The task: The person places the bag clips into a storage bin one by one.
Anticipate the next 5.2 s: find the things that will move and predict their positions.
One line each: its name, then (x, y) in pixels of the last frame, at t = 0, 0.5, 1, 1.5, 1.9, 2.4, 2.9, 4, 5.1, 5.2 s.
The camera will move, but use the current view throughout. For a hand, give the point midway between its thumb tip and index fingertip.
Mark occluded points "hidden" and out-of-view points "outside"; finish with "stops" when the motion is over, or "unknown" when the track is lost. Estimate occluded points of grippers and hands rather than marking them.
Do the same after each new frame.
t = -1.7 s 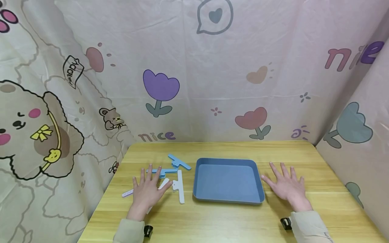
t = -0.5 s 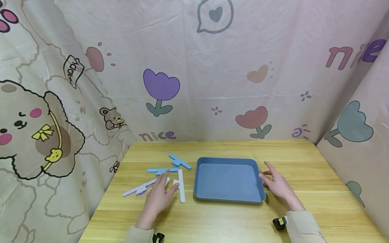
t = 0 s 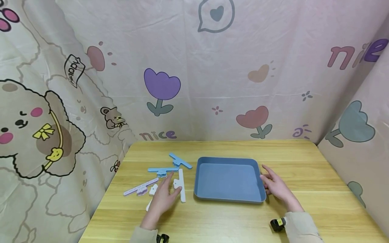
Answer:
white bag clip: (181, 185) (181, 185) (181, 185) (181, 185) (181, 185) (181, 185) (181, 184) (206, 176) (233, 180) (235, 180)
left hand: (172, 181) (173, 181) (171, 181) (171, 183) (171, 183) (170, 183) (169, 182) (196, 174) (225, 176) (227, 176)

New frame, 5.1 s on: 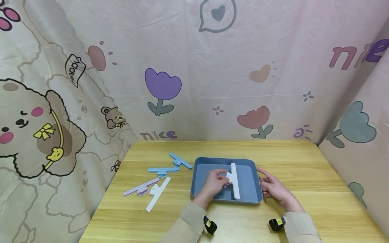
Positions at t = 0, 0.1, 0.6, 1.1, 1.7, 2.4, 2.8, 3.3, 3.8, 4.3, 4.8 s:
white bag clip: (234, 180) (236, 180) (244, 182) (250, 181) stops
left hand: (226, 177) (228, 176) (237, 178) (239, 180) (223, 176) (190, 179) (171, 182) (158, 183) (150, 185) (146, 186) (152, 189)

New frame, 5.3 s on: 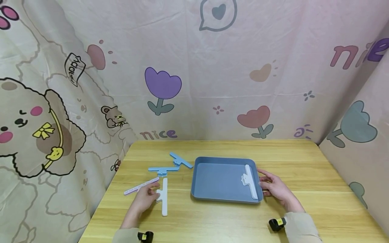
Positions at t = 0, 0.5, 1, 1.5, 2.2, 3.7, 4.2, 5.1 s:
white bag clip: (164, 196) (164, 196) (165, 196) (166, 193) (173, 187) (208, 174) (217, 176) (229, 178)
left hand: (154, 192) (153, 194) (155, 194) (156, 191) (162, 185) (198, 171) (208, 173) (222, 175)

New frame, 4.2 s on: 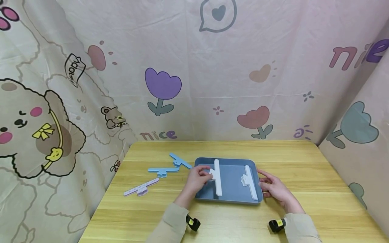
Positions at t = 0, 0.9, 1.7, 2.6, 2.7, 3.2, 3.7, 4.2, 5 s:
white bag clip: (217, 176) (229, 178) (239, 181) stops
left hand: (208, 173) (222, 175) (230, 179) (220, 176) (215, 175) (188, 177) (163, 182) (142, 189) (138, 193)

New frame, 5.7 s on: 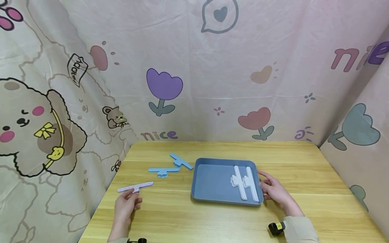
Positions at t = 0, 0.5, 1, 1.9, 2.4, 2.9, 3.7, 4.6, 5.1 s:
lilac bag clip: (136, 188) (135, 188) (135, 188) (139, 187) (140, 185) (149, 177) (175, 172) (205, 173) (217, 177)
left hand: (130, 193) (128, 192) (128, 192) (129, 191) (129, 188) (138, 181) (164, 174) (195, 172) (208, 175)

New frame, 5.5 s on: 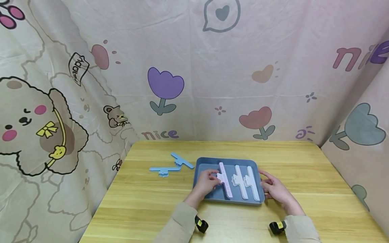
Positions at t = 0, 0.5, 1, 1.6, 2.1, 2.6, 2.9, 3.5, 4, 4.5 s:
left hand: (216, 178) (220, 179) (219, 180) (220, 181) (217, 179) (205, 175) (192, 173) (163, 173) (154, 174) (157, 174)

